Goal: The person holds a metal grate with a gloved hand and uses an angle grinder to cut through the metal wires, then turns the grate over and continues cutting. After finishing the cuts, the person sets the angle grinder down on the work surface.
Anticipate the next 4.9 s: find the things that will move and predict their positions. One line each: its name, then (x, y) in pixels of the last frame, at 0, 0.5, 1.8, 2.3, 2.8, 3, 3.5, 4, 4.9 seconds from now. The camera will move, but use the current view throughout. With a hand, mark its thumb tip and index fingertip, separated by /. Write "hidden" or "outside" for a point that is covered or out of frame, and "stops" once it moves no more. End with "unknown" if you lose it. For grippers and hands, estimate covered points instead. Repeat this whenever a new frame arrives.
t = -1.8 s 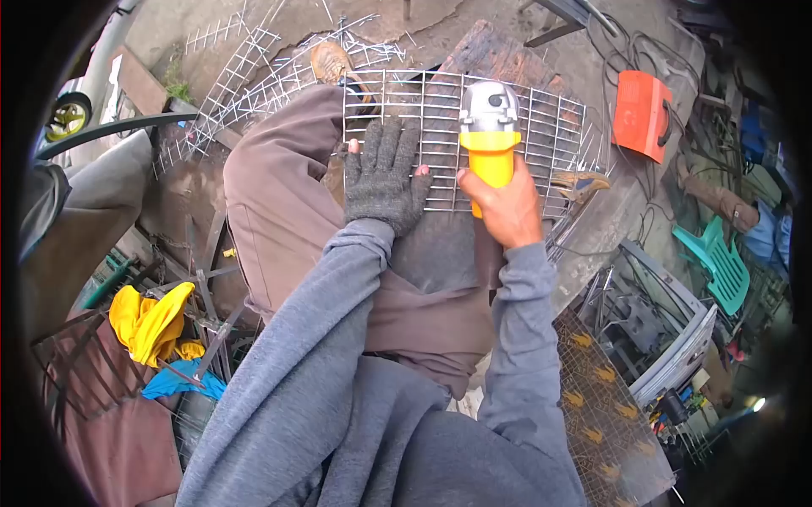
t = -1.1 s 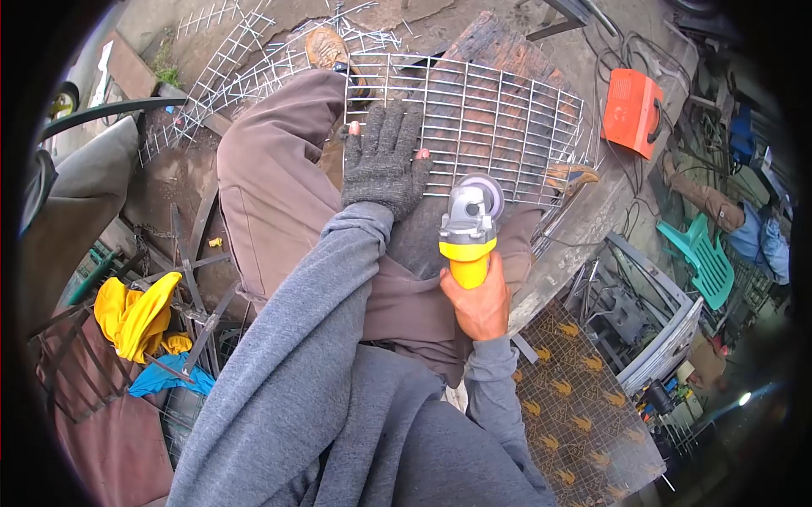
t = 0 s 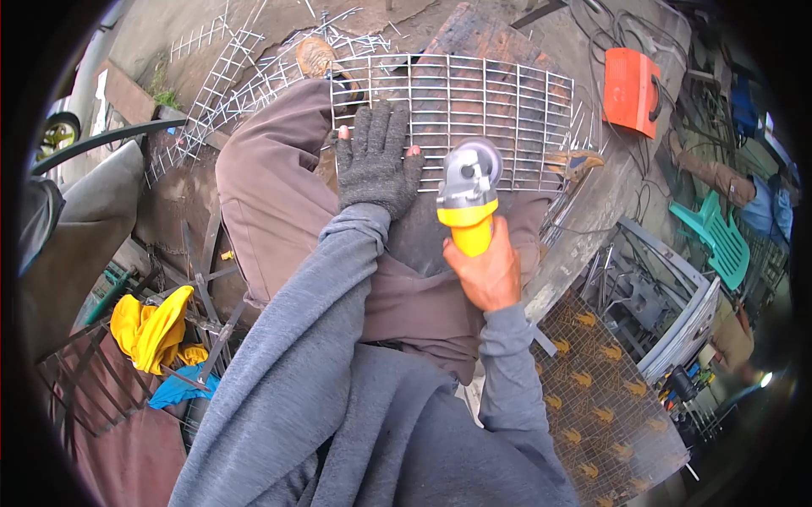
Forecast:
yellow angle grinder: (471, 231) (475, 275) (478, 171) (480, 123) (477, 225) (478, 262) (481, 193) (486, 162) (464, 181)
left hand: (414, 152)/(403, 109) (412, 150)/(400, 109) (413, 151)/(400, 110) (413, 153)/(401, 111) (414, 151)/(403, 110) (415, 150)/(404, 110) (415, 150)/(405, 108) (409, 149)/(400, 111) (383, 129)/(346, 98)
right hand: (450, 242)/(483, 224) (460, 287)/(456, 265) (467, 175)/(457, 165) (465, 123)/(456, 120) (463, 229)/(456, 215) (469, 269)/(458, 253) (467, 196)/(459, 189) (465, 172)/(465, 169) (438, 192)/(448, 186)

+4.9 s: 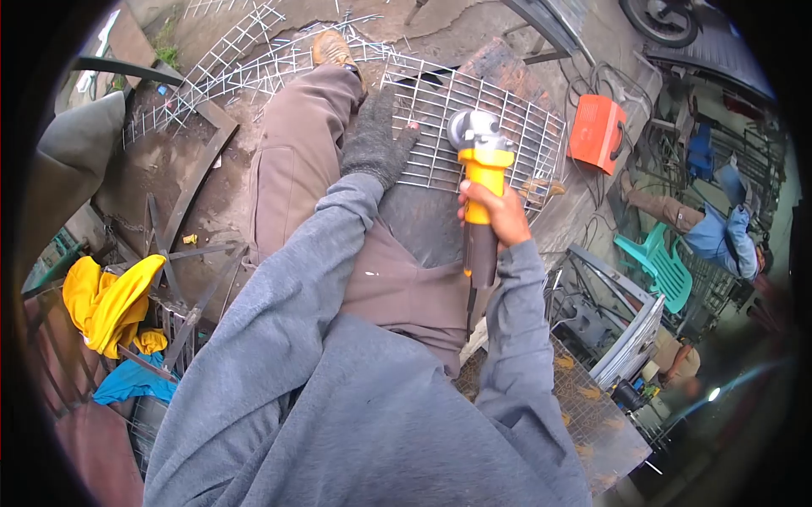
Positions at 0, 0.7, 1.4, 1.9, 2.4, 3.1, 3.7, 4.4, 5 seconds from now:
yellow angle grinder: (485, 181) (482, 215) (490, 252) (501, 186) (505, 167) (480, 282) (482, 216) (480, 226) (483, 180)
metal wire grate: (469, 132) (474, 136) (475, 146) (470, 139) (467, 140) (478, 153) stops
left hand: (413, 126)/(384, 90) (407, 120)/(391, 88) (417, 146)/(385, 101) (421, 147)/(385, 104) (423, 146)/(385, 104) (423, 165)/(395, 126) (420, 154)/(395, 132) stops
right hand: (465, 186)/(466, 185) (465, 221)/(467, 216) (470, 261)/(487, 250) (479, 195)/(494, 183) (481, 176)/(498, 167) (472, 286)/(465, 275) (476, 219)/(463, 207) (471, 232)/(460, 221) (474, 182)/(461, 177)

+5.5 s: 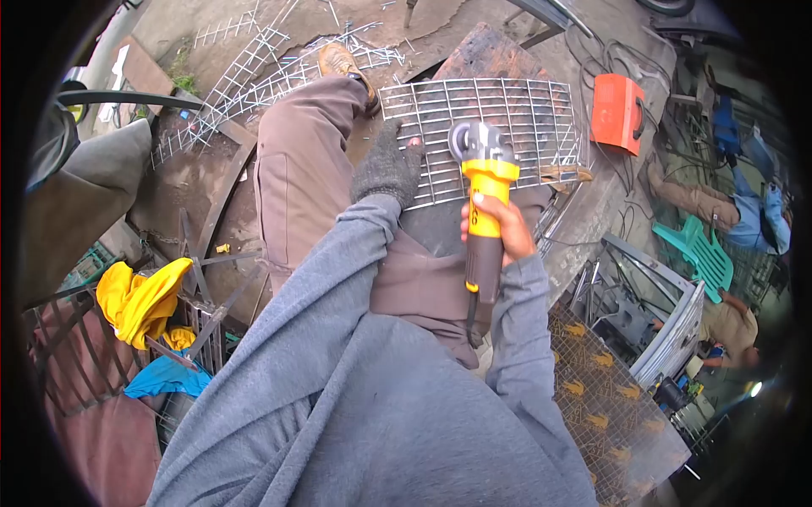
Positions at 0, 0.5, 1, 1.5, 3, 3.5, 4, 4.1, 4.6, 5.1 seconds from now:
yellow angle grinder: (488, 194) (510, 262) (499, 241) (498, 233) (501, 214) (491, 201) (500, 172) (489, 175) (499, 159) (489, 151)
right hand: (477, 198)/(468, 197) (490, 267)/(507, 255) (476, 253)/(492, 237) (479, 239)/(491, 230) (477, 222)/(489, 210) (473, 208)/(485, 194) (475, 177)/(485, 172) (468, 186)/(479, 173) (474, 167)/(484, 157) (465, 160)/(477, 147)

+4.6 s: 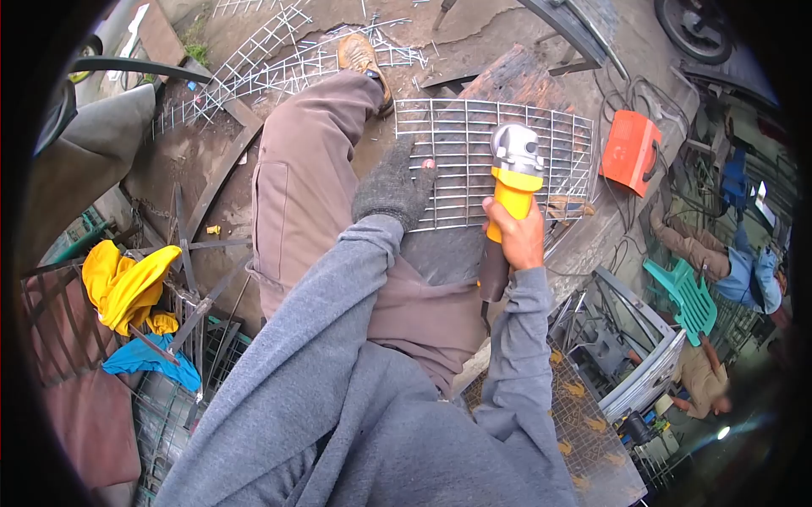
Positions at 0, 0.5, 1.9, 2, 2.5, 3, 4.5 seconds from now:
yellow angle grinder: (511, 199) (503, 187) (509, 193) (505, 217) (500, 276) (503, 176) (489, 226)
right hand: (484, 204)/(495, 193) (476, 194)/(490, 180) (486, 200)/(495, 190) (482, 226)/(494, 213) (479, 285)/(494, 264) (478, 187)/(492, 171) (479, 227)/(472, 223)

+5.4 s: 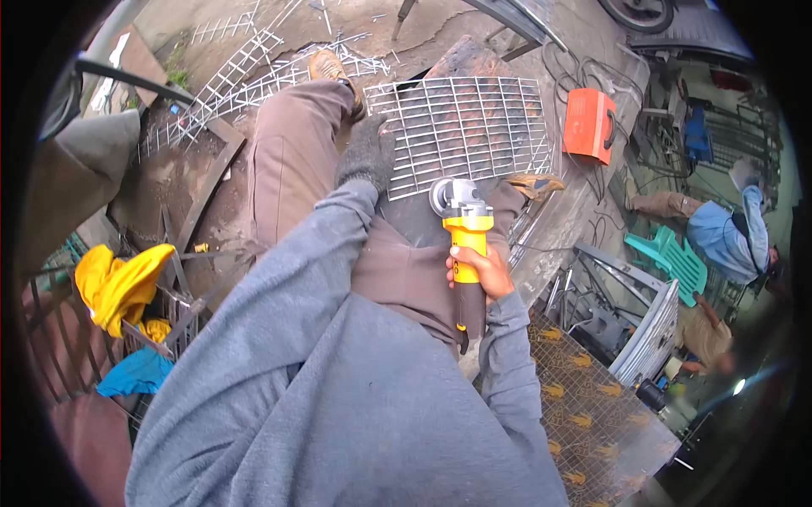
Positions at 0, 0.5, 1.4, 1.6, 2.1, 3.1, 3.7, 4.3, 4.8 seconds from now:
yellow angle grinder: (468, 245) (467, 257) (428, 145) (428, 139) (458, 253) (453, 218) (448, 180) (454, 204) (476, 259)
left hand: (385, 133)/(379, 117) (380, 123)/(357, 107) (368, 118)/(366, 122) (370, 116)/(366, 120) (370, 115)/(365, 118) (369, 120)/(364, 125) (369, 121)/(364, 127) (368, 119)/(364, 123) (370, 115)/(362, 117)
right hand: (454, 252)/(452, 247) (451, 260)/(458, 247) (419, 143)/(413, 146) (419, 138)/(412, 140) (448, 253)/(440, 246) (445, 224)/(434, 213) (444, 181)/(430, 176) (451, 207)/(437, 201) (458, 267)/(461, 257)

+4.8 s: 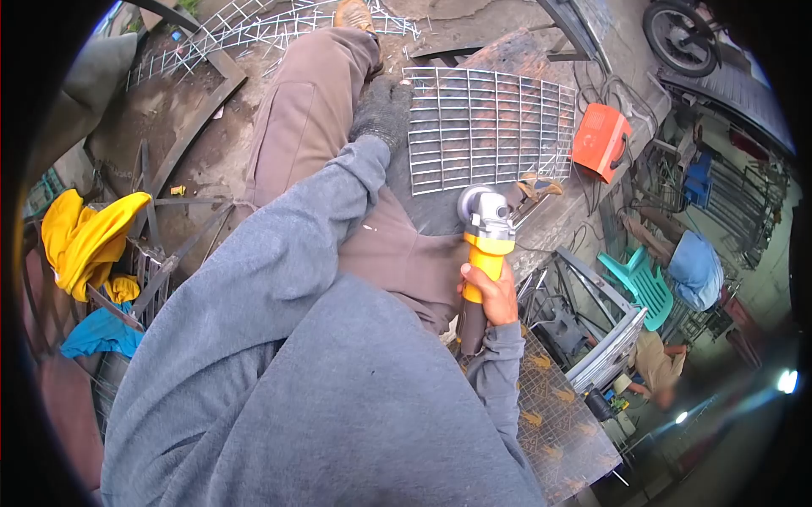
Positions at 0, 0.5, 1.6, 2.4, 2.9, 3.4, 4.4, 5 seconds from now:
yellow angle grinder: (485, 262) (471, 242) (480, 215) (474, 201) (482, 177) (478, 172) (480, 125) (480, 116)
right hand: (467, 269)/(468, 256) (450, 251)/(469, 234) (456, 220)/(471, 205) (453, 208)/(468, 195) (455, 181)/(469, 173) (451, 181)/(470, 167) (453, 129)/(466, 126) (453, 123)/(468, 117)

